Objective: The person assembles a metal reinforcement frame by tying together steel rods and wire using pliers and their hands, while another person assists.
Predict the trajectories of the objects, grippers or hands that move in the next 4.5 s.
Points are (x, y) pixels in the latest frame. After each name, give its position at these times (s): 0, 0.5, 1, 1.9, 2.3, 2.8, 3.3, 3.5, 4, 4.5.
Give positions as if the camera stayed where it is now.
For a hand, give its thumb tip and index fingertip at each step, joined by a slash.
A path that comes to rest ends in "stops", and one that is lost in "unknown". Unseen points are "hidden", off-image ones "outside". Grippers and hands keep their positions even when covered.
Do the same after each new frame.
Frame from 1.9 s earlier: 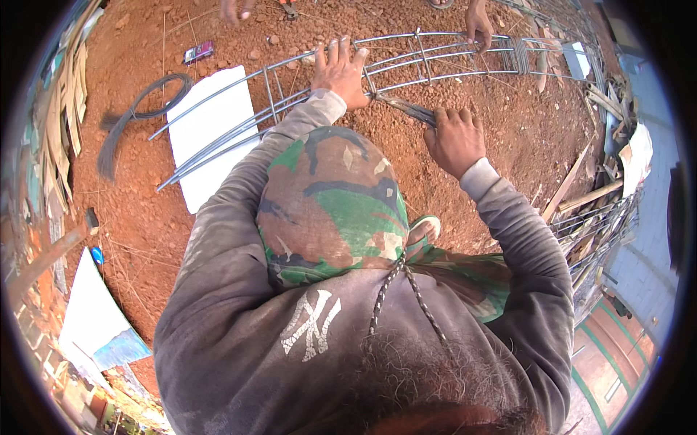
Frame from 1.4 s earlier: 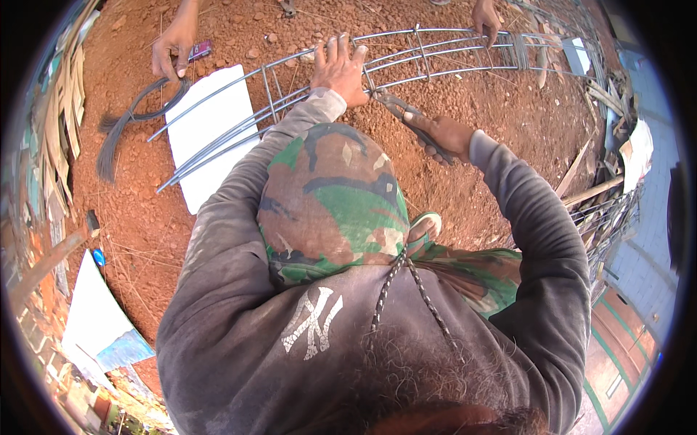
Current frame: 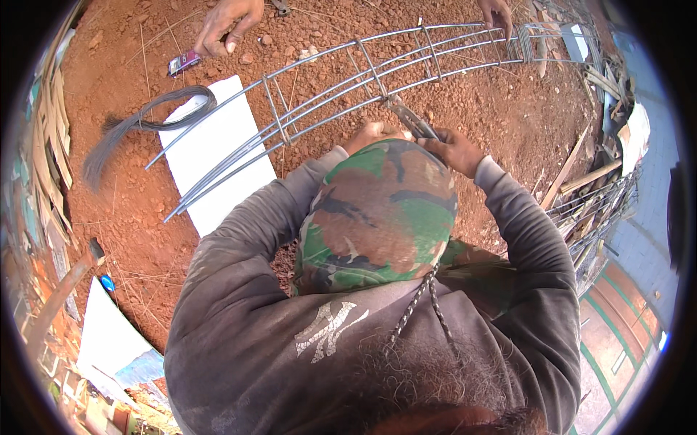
dark-handled metal pliers: (415, 122) (417, 145) (446, 119) (428, 156) (422, 153) stops
thin piece of tie wire: hidden hidden hidden hidden (464, 81) (449, 84) (435, 100) (424, 90) (421, 86) (429, 80)
left hand: (406, 137)/(405, 130) (414, 126)/(414, 127) (424, 116)/(425, 127) (425, 99)/(426, 100) (459, 60)/(456, 62) (418, 66)/(400, 60) (421, 69)/(408, 68) (422, 72)/(410, 70) (419, 70)/(403, 68) (415, 72)/(406, 72)
right hand: (422, 142)/(419, 148) (424, 132)/(414, 153) (464, 128)/(439, 135) (439, 130)/(421, 132) (473, 92)/(467, 98) (479, 98)/(471, 100) (451, 123)/(448, 125) (437, 113)/(436, 116) (433, 104)/(428, 104) (445, 87)/(439, 90)

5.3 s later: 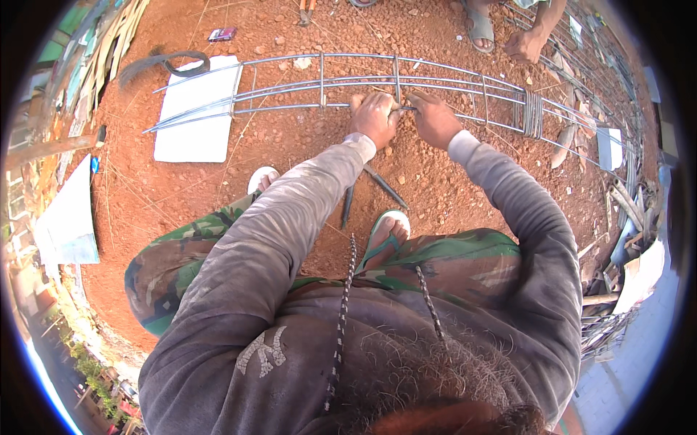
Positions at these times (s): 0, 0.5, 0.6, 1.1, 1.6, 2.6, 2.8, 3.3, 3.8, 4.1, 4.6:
dark-handled metal pliers: (365, 186) (365, 186) (365, 186) (365, 186) (365, 186) (365, 186) (365, 186) (366, 179) (438, 183) (473, 188) (424, 128)
left hand: (401, 113)/(395, 110) (399, 113)/(393, 109) (399, 114)/(394, 110) (399, 114)/(393, 110) (399, 116)/(398, 110) (400, 117)/(401, 114) (398, 112)/(400, 110) (399, 115)/(394, 105) (452, 181)/(437, 181) (436, 194)/(422, 194) (413, 100)/(406, 106)
right hand: (416, 114)/(412, 102) (410, 121)/(410, 106) (416, 128)/(418, 108) (412, 132)/(411, 115) (413, 121)/(408, 115) (415, 121)/(417, 129) (415, 123)/(399, 141) (389, 185)/(397, 173) (432, 197)/(436, 185) (464, 185)/(458, 188) (439, 158)/(446, 153)

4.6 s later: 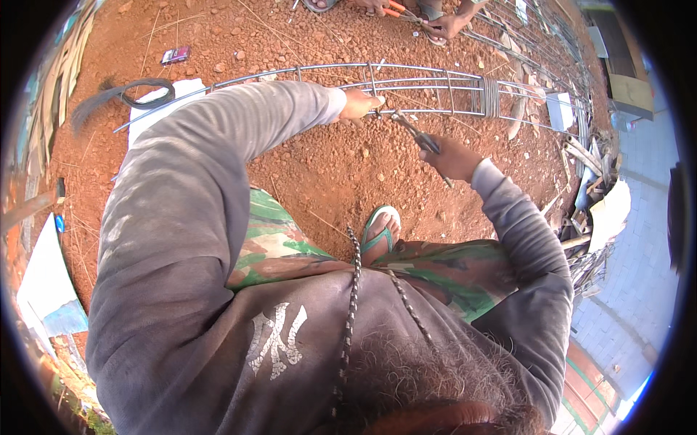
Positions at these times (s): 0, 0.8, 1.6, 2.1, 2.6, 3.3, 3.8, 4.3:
dark-handled metal pliers: (420, 139) (418, 134) (417, 136) (416, 145) (417, 142) (415, 146) (421, 145) (415, 156)
thin piece of tie wire: (384, 113) (396, 124) hidden hidden hidden hidden hidden hidden
right hand: (429, 162)/(431, 155) (430, 154)/(427, 134) (430, 156)/(429, 135) (414, 168)/(422, 171) (419, 160)/(438, 159) (413, 158)/(427, 175) (423, 160)/(441, 154) (420, 149)/(425, 178)

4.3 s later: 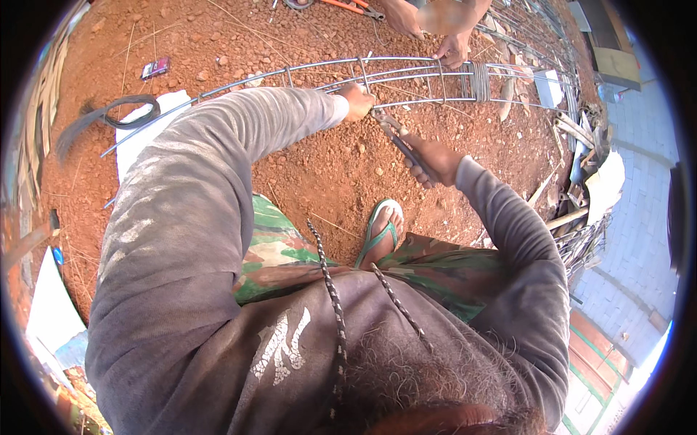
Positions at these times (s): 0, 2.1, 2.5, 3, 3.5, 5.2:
dark-handled metal pliers: (402, 144) (395, 158) (353, 125) stops
left hand: (376, 99)/(368, 105) (357, 77)/(359, 82) (400, 108)/(399, 118) (417, 113)/(400, 122) (427, 101)/(417, 95) (426, 99)/(416, 96)
right hand: (406, 135)/(415, 163) (404, 168)/(393, 156) (411, 95)/(416, 81) (453, 130)/(440, 136) (429, 152)/(422, 151) (428, 123)/(424, 120)

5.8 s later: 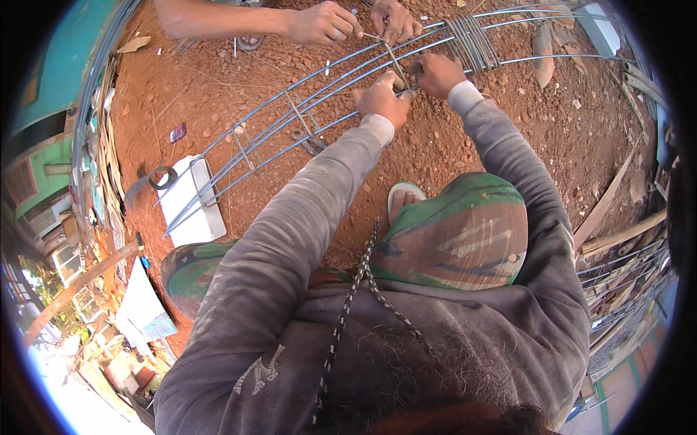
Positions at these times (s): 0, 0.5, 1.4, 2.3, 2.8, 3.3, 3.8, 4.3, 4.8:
dark-handled metal pliers: (313, 146) (313, 146) (313, 146) (313, 146) (313, 146) (365, 164) (478, 125) (453, 127) (422, 122)
thin piece of tie wire: (409, 87) (418, 89) (410, 94) hidden hidden hidden hidden (434, 87) (420, 88)
left hand: (412, 94)/(400, 91) (411, 91)/(400, 92) (407, 102)/(409, 92) (392, 109)/(404, 88) (364, 145)/(369, 131) (385, 90)/(379, 93) (423, 71)/(431, 85) (420, 71)/(422, 76) (421, 69)/(414, 73)
right hand: (419, 76)/(416, 72) (426, 94)/(429, 81) (413, 100)/(413, 98) (433, 104)/(404, 124) (348, 166)/(351, 154) (372, 174)/(378, 173) (492, 136)/(493, 131) (457, 118)/(457, 127) (432, 124)/(431, 132)

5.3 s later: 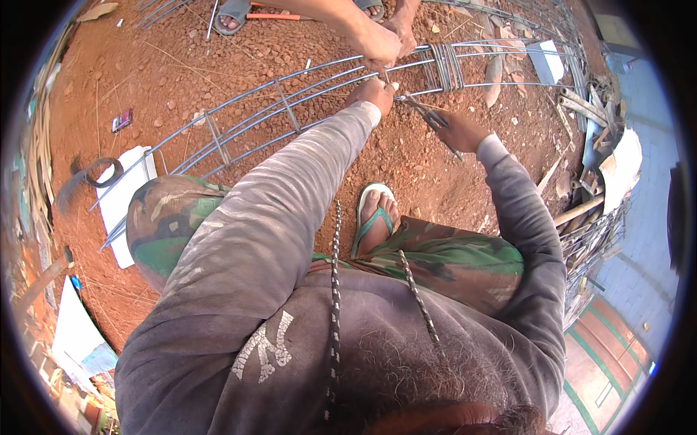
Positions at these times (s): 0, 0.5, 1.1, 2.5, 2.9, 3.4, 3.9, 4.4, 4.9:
dark-handled metal pliers: (429, 117) (419, 107) (420, 139) (420, 116) (419, 117) (422, 123) (420, 117) (420, 134) (435, 144)
left hand: (396, 87)/(383, 91) (391, 83)/(377, 90) (395, 87)/(385, 96) (389, 80)/(380, 89) (390, 80)/(379, 88) (390, 82)/(381, 91) (389, 80)/(381, 91) (379, 76)/(369, 85) (397, 113)/(386, 117)
right hand: (438, 129)/(431, 115) (444, 113)/(425, 102) (415, 147)/(422, 155) (436, 124)/(448, 128) (431, 135)/(442, 117) (428, 123)/(444, 142) (430, 126)/(444, 116) (422, 130)/(411, 148) (429, 148)/(413, 158)

